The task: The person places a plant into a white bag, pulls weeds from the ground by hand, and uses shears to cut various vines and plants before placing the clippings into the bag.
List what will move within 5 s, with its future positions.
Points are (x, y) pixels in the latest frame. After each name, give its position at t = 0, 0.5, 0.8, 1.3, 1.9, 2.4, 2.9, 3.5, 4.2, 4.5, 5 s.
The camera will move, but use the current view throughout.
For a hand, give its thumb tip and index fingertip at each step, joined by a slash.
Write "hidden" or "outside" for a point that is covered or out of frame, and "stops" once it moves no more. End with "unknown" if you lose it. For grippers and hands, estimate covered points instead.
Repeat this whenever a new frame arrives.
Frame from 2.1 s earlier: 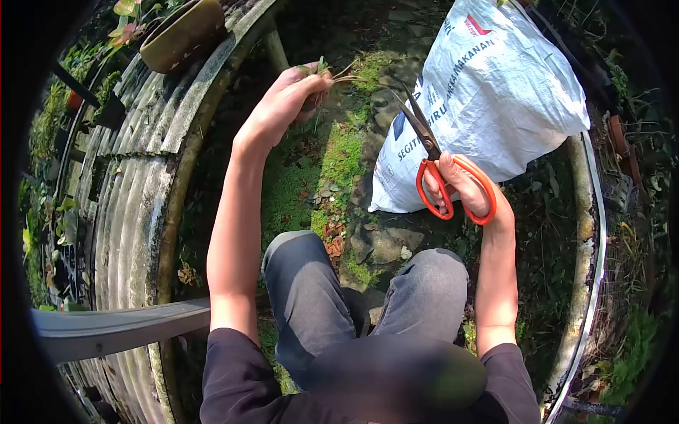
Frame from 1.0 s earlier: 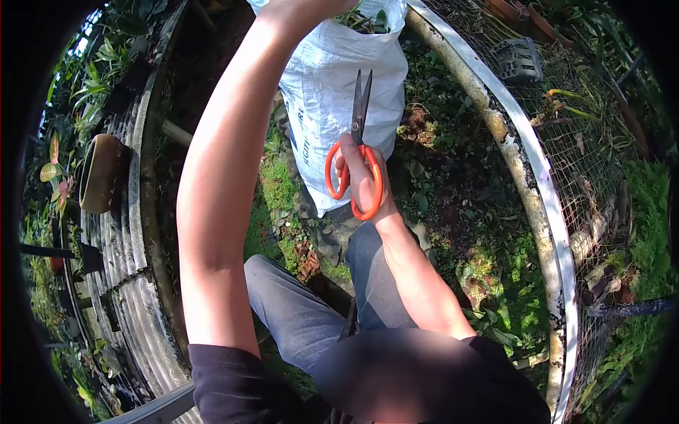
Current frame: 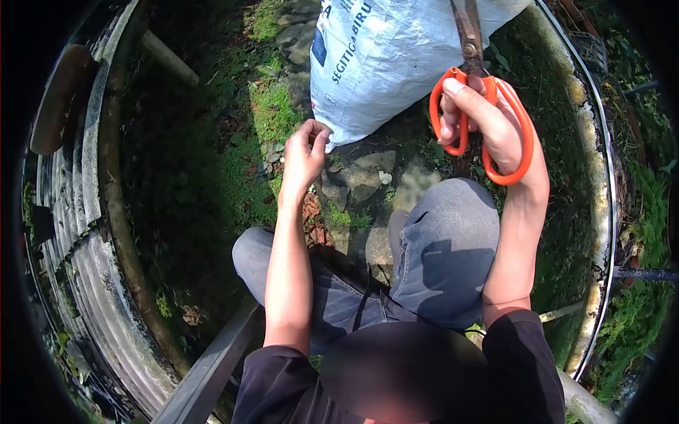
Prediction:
orange-handled shears: (475, 76) (486, 208) (515, 219) (527, 229) (516, 239) (505, 255) (482, 262) (508, 219) (497, 203) (513, 225) (497, 245)
left hand: (327, 131)/(326, 134) (371, 126)/(364, 140) (397, 140)/(386, 147) (411, 149)/(399, 155) (476, 179)/(464, 178) (474, 198)/(467, 196) (463, 197)/(459, 194) (468, 203)/(464, 197) (484, 206)/(483, 204) (488, 204)/(489, 202) (493, 207)/(491, 204)
right hand: (446, 81)/(450, 116) (467, 213)/(471, 227) (496, 219)/(501, 229) (513, 229)/(516, 238) (510, 239)/(511, 244) (495, 251)/(493, 256) (473, 261)/(470, 272) (503, 217)/(504, 220) (497, 200)/(499, 204) (506, 221)/(506, 228) (489, 240)/(497, 256)

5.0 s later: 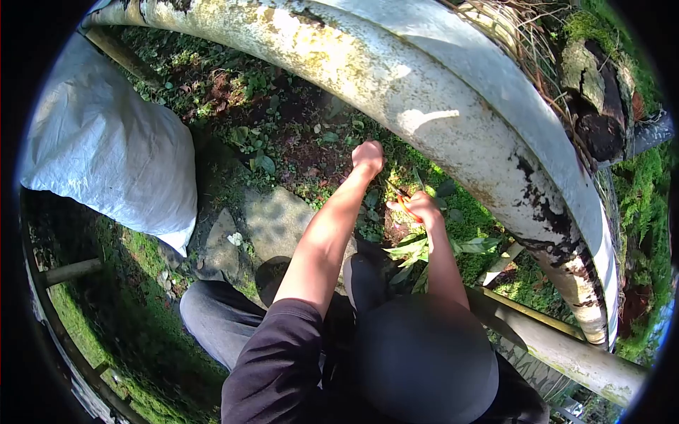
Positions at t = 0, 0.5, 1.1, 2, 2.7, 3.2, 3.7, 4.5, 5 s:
orange-handled shears: (404, 204) (394, 190) (383, 186) (386, 189) (339, 191) (307, 201) (358, 182) (391, 96) (365, 97)
small weed sprig: hidden hidden (358, 145) (343, 141) (232, 134) hidden hidden hidden hidden
left hand: (378, 157)/(376, 155) (372, 147)/(367, 150) (363, 146)/(357, 150) (347, 144)/(344, 144) (237, 138)/(231, 133) unknown
right hand: (389, 206)/(414, 214) (382, 192)/(402, 200) (379, 182)/(399, 181) (382, 192)/(392, 195) (328, 193)/(337, 202) (294, 211)/(309, 217) (345, 188)/(351, 189) (383, 101)/(383, 97) (360, 100)/(365, 99)

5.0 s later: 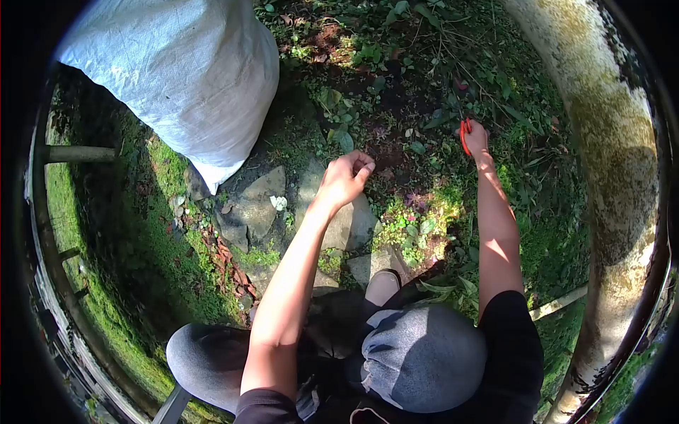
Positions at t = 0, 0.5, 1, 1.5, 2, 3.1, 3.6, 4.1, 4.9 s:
orange-handled shears: (465, 127) (524, 140) (484, 138) hidden hidden (408, 214) (472, 191) (446, 167) (451, 184)
leafy green weed: hidden (505, 153) (407, 169) (154, 309) hidden hidden hidden hidden hidden
left hand: (370, 167)/(367, 162) (391, 160)/(390, 156) (335, 125)/(349, 132) unknown
right hand: (459, 127)/(463, 128) (512, 138)/(508, 131) (455, 148)/(456, 139) (72, 284)/(79, 235) unknown

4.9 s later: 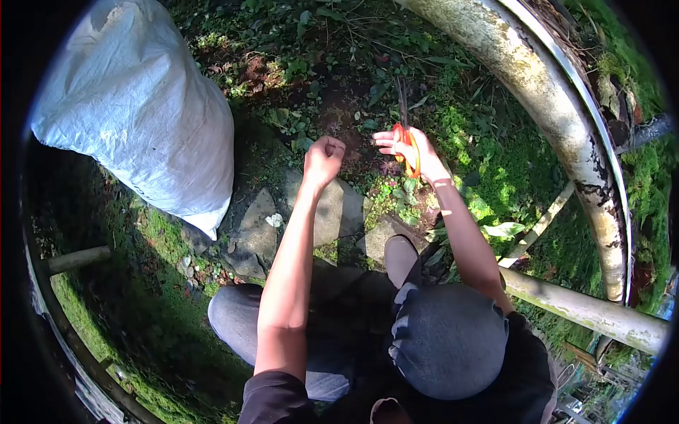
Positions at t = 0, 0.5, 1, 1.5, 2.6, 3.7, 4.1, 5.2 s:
orange-handled shears: (404, 129) outside hidden (114, 22) (406, 228) (480, 135) (503, 122) (493, 140)
small leaf scrap: (375, 142) (117, 84) hidden hidden hidden hidden hidden hidden
left hand: (340, 148)/(340, 147) (233, 169)/(227, 164) (228, 186)/(225, 181) (263, 171)/(255, 178) (299, 191)/(291, 196) (345, 208)/(344, 204) (353, 211)/(351, 208) (391, 204)/(389, 201)
right hand: (393, 142)/(392, 138) (204, 75)/(166, 45) unknown

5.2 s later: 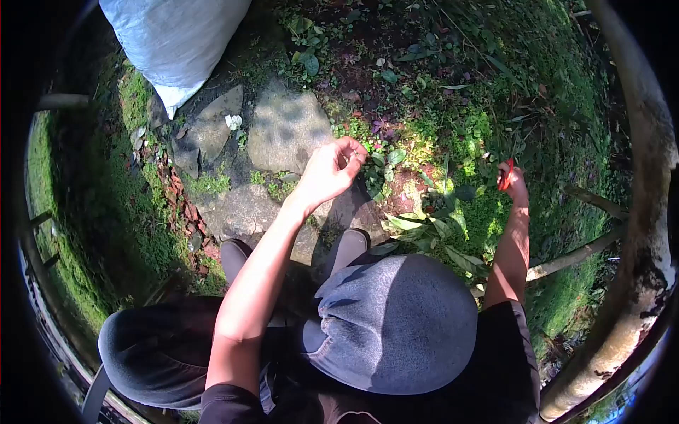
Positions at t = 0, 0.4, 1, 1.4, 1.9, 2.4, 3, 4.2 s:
orange-handled shears: (509, 169) (524, 156) (403, 208) (372, 223) (361, 219) (348, 199) (361, 184) (330, 81)
long yellow-brown vine stem: hidden hidden (435, 183) (430, 175) (423, 120) outside (291, 56) (307, 65)
left hand: (359, 160)/(360, 156) (396, 148)/(399, 147) (398, 135)/(400, 151) (389, 184)/(394, 186) (357, 156)/(356, 157) (113, 28)/(111, 45) (173, 73)/(167, 98) (155, 91)/(147, 116)
right hand: (498, 165)/(501, 169) (515, 141)/(516, 147) (389, 190)/(397, 199) (352, 216)/(375, 200) (338, 215)/(354, 212) (353, 189)/(342, 195) (344, 175)/(352, 182) (307, 74)/(319, 84)

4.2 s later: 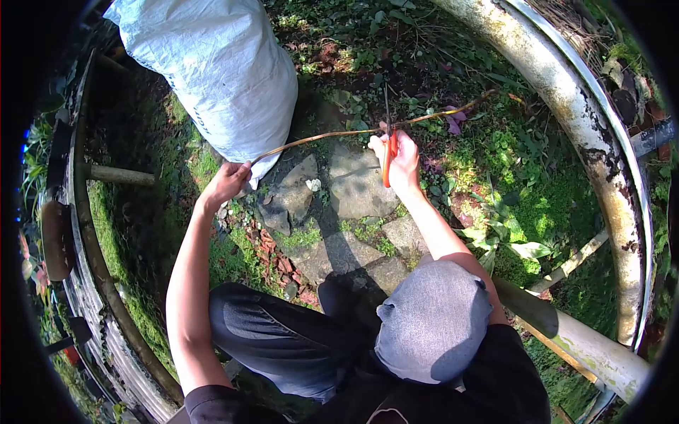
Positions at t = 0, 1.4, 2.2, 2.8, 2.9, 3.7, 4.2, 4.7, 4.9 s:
orange-handled shears: (388, 138) (360, 116) hidden hidden hidden (453, 171) (509, 146) (509, 116) (505, 110)
long yellow-brown vine stem: (371, 130) (326, 129) outside hidden hidden hidden hidden hidden hidden
left hand: (251, 162)/(246, 182) (218, 207)/(223, 213) (174, 152)/(189, 155) unknown
right hand: (372, 136)/(381, 141) (334, 125)/(340, 125) unknown

